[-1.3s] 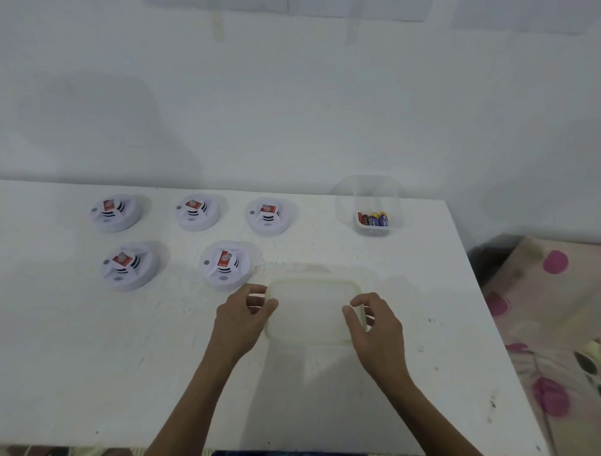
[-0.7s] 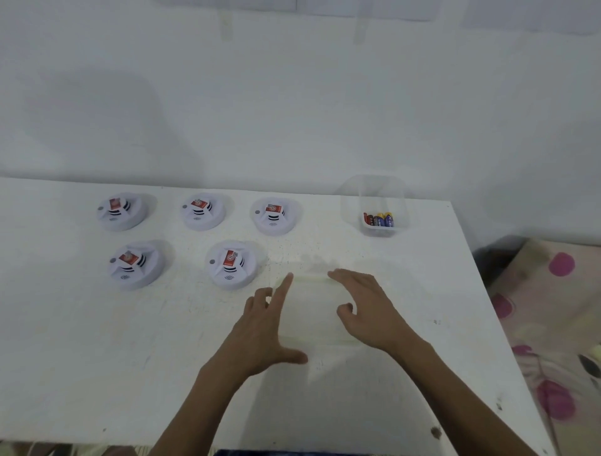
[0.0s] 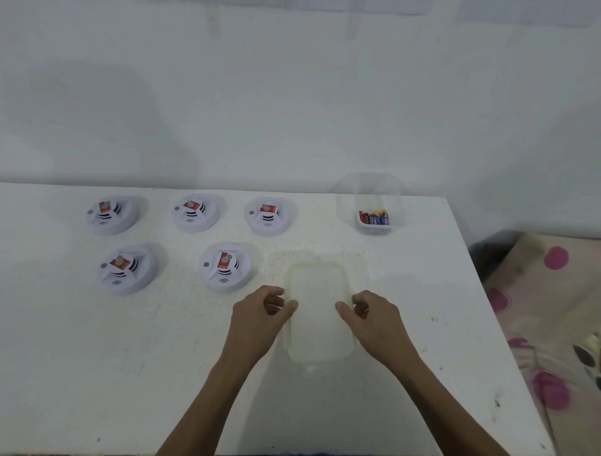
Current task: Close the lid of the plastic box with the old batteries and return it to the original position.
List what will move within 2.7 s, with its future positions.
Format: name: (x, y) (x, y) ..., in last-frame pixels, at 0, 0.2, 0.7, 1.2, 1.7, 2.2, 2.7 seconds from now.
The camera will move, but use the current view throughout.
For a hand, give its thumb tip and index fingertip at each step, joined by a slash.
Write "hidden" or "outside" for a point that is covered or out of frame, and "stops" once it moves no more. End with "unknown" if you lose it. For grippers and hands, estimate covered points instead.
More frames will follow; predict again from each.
translucent plastic box with pale green-rimmed lid: (318, 312) (318, 312) (319, 314) (322, 297) (328, 225) (331, 195) (329, 194)
left hand: (294, 299)/(286, 290) (293, 299)/(284, 290) (304, 309)/(287, 280) (317, 346)/(305, 276) (322, 257)/(318, 218) (321, 226)/(316, 195) (324, 228)/(316, 193)
right hand: (339, 301)/(349, 305) (338, 301)/(347, 305) (338, 303)/(352, 282) (331, 348)/(333, 294) (339, 266)/(343, 241) (334, 224)/(338, 202) (336, 225)/(340, 197)

